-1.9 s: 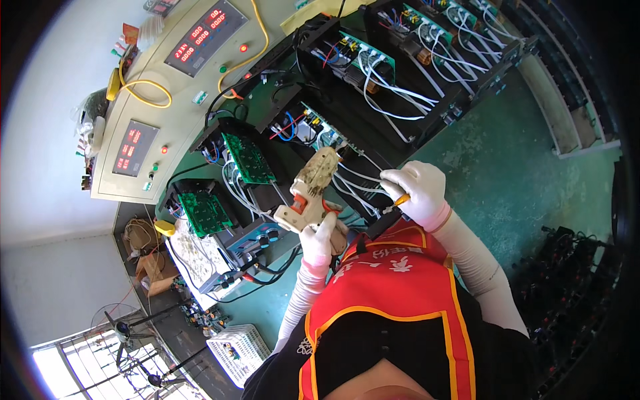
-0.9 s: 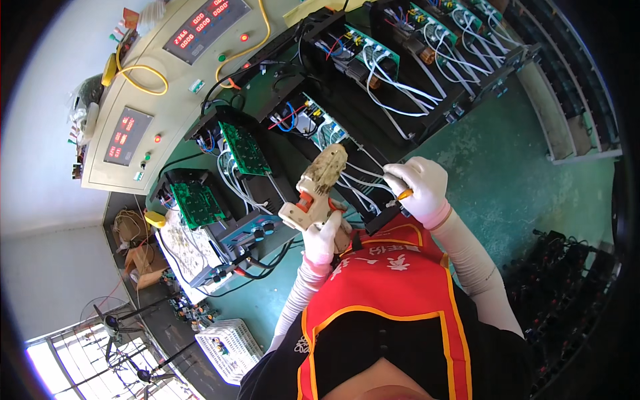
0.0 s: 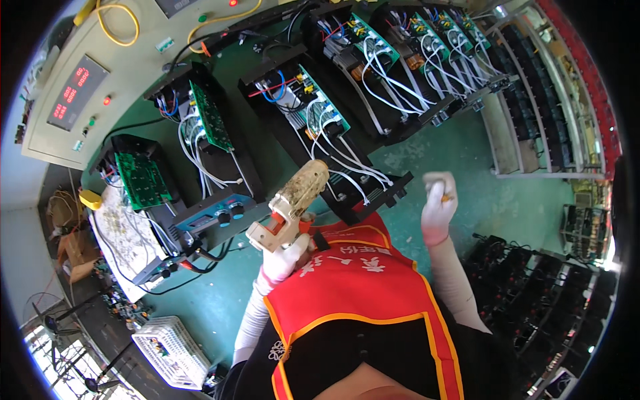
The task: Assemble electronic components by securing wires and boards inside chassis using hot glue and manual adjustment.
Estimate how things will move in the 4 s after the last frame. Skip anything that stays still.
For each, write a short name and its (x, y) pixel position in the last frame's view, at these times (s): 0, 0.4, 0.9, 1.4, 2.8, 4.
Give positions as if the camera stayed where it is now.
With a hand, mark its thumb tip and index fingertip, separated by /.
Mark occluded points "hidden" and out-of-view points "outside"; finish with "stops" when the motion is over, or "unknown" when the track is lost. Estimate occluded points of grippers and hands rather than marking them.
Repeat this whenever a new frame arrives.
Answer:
white hot glue gun: (292, 204) (311, 222) (305, 202) (296, 219) (322, 206) (316, 221)
small yellow screwdriver: (445, 199) (398, 244) (414, 241) (409, 254) (403, 260) (409, 256)
black chassis with circuit board: (205, 148) (205, 148) (211, 156) (211, 171) stops
left hand: (302, 241)/(303, 224) (298, 259)/(304, 247) (299, 216)/(298, 194) (291, 240)/(289, 224) (308, 234)/(321, 230) (297, 254)/(313, 238)
right hand: (433, 183)/(425, 179) (381, 234)/(382, 229) (394, 229)/(400, 210) (393, 235)/(404, 212) (378, 251)/(401, 216) (392, 248)/(400, 216)

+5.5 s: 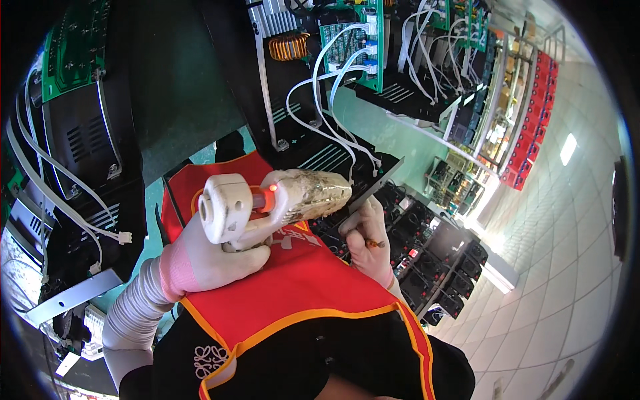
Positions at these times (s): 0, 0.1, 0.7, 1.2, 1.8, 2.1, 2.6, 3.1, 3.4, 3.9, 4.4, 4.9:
white hot glue gun: (280, 203) (273, 206) (264, 208) (254, 209) (267, 200) (260, 202) (225, 206) (170, 255) (191, 259) (343, 185) (443, 129) (403, 47)
small yellow screwdriver: (373, 243) (372, 243) (370, 242) (366, 242) (362, 241) (361, 241) (369, 169) (331, 141) (295, 108) (385, 117) (401, 103) (401, 109)
black chassis with circuit board: (312, 80) (312, 80) (312, 80) (312, 80) (312, 80) (312, 80) (296, 62) (286, 25) outside outside stops
left hand: (260, 255)/(269, 221) (256, 256)/(265, 227) (250, 261)/(258, 245) (244, 260)/(251, 246) (257, 251)/(264, 241) (252, 253)/(260, 244) (224, 265)/(228, 256) (188, 296)/(191, 297) (220, 294)/(221, 278) (362, 222)/(347, 180) (434, 161)/(416, 116) (401, 81)/(390, 70)
right hand: (348, 239)/(360, 189) (347, 237)/(359, 189) (349, 228)/(360, 190) (344, 227)/(358, 188) (340, 227)/(359, 186) (339, 230)/(352, 186) (368, 157)/(360, 146) (350, 120)/(337, 103) (311, 82)/(297, 67) (381, 105)/(376, 94) (405, 92)/(417, 73) (403, 97)/(385, 98)

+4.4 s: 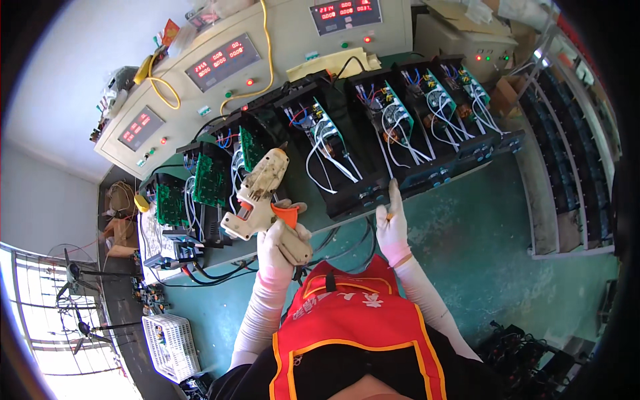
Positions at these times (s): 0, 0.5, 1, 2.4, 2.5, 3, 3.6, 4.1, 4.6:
white hot glue gun: (260, 198) (290, 175) (301, 166) (304, 182) (305, 183) (308, 181) (306, 179) (306, 183) (310, 185)
small yellow screwdriver: (390, 215) (420, 224) (430, 237) (385, 245) stops
black chassis with circuit board: (327, 152) (342, 180) (343, 180) stops
left hand: (279, 220)/(287, 204) (300, 193)/(311, 190) (313, 181)/(322, 181) (313, 204)/(320, 200) (315, 206)/(322, 202) (318, 206)/(321, 199) (316, 202)/(318, 196) (316, 207)/(318, 202) (318, 208)/(324, 206)
right hand: (382, 203)/(393, 181) (411, 211)/(398, 220) (421, 222)/(418, 217) (380, 232)/(386, 230) stops

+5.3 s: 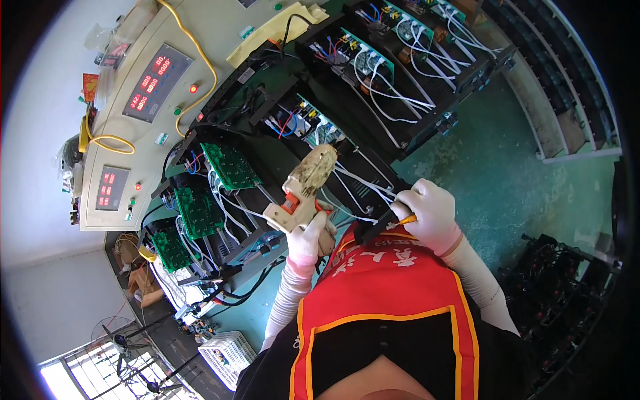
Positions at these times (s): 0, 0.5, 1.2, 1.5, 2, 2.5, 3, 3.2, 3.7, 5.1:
white hot glue gun: (303, 190) (309, 190) (308, 219) (329, 232) (334, 243) (338, 233) (324, 224) (320, 222) (336, 225) (330, 255)
small yellow screwdriver: (407, 220) (408, 219) (444, 224) (424, 266) (395, 280) (405, 278) (407, 280) (408, 278) (413, 295) (436, 303)
left hand: (324, 214)/(323, 205) (327, 213)/(326, 203) (319, 245)/(318, 226) (328, 273)/(326, 266) (327, 275)/(335, 254) (330, 259)/(336, 240) (317, 246)/(316, 235) (318, 256)/(325, 241) (324, 258)/(337, 249) (313, 283)/(319, 279)
right hand: (396, 206)/(401, 202) (398, 206)/(402, 201) (424, 210)/(419, 209) (410, 252)/(403, 234) (390, 259)/(386, 229) (387, 263)/(412, 222) (391, 264)/(411, 228) (393, 265)/(403, 225) (403, 279)/(405, 245) (416, 292)/(432, 262)

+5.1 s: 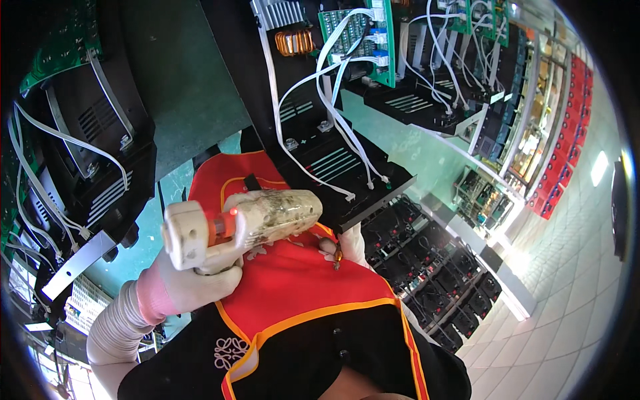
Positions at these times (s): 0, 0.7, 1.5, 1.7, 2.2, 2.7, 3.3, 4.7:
white hot glue gun: (245, 225) (274, 205) (254, 225) (252, 228) (245, 219) (258, 211) (233, 223) (372, 203)
small yellow screwdriver: (338, 257) (335, 254) (336, 254) (338, 255) (335, 255) (334, 253) (383, 220) (413, 127)
left hand: (230, 278)/(238, 270) (256, 255)/(261, 247) (231, 269)/(240, 268) (228, 272)/(236, 272) (232, 269)/(238, 262) (243, 262)/(250, 253) (223, 274)/(230, 270) (386, 256)/(368, 170)
right hand: (315, 243)/(327, 207) (315, 234)/(324, 202) (316, 231)/(327, 202) (315, 238)/(325, 205) (316, 238)/(325, 201) (321, 230)/(323, 200) (377, 199)/(378, 179) (410, 127)/(407, 122)

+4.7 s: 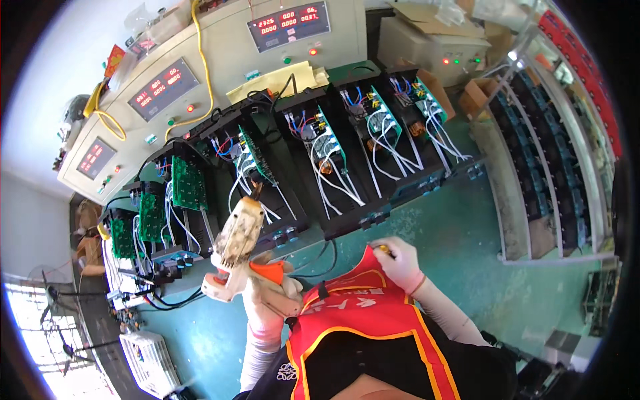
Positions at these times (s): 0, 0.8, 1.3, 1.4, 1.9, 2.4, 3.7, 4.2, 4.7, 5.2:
white hot glue gun: (238, 250) (283, 202) (305, 190) (305, 189) (309, 186) (305, 188) (302, 225) (288, 261) (292, 277) (282, 293)
small yellow screwdriver: (383, 249) (400, 223) (392, 273) (381, 274) (383, 277) (384, 278) (388, 276) (391, 275) (399, 269) (405, 258)
black chassis with circuit board: (325, 160) (343, 185) (362, 196) (359, 194) (359, 192) (358, 193) (356, 188) (350, 189) (323, 197) (306, 204)
left hand: (246, 280)/(270, 256) (305, 231)/(317, 222) (322, 209)/(327, 210) (323, 206)/(329, 208) (326, 201)/(329, 204) (327, 205)/(323, 200) (318, 247)/(320, 244) (301, 287)/(305, 267) (305, 300)/(311, 279) (293, 323)/(293, 312)
right hand: (377, 249)/(376, 246) (393, 222)/(386, 225) (386, 257)/(383, 247) (377, 260)/(374, 247) (378, 265)/(373, 251) (377, 266)/(372, 254) (379, 264)/(374, 253) (382, 260)/(378, 252) (388, 253)/(384, 246) (398, 245)/(392, 238)

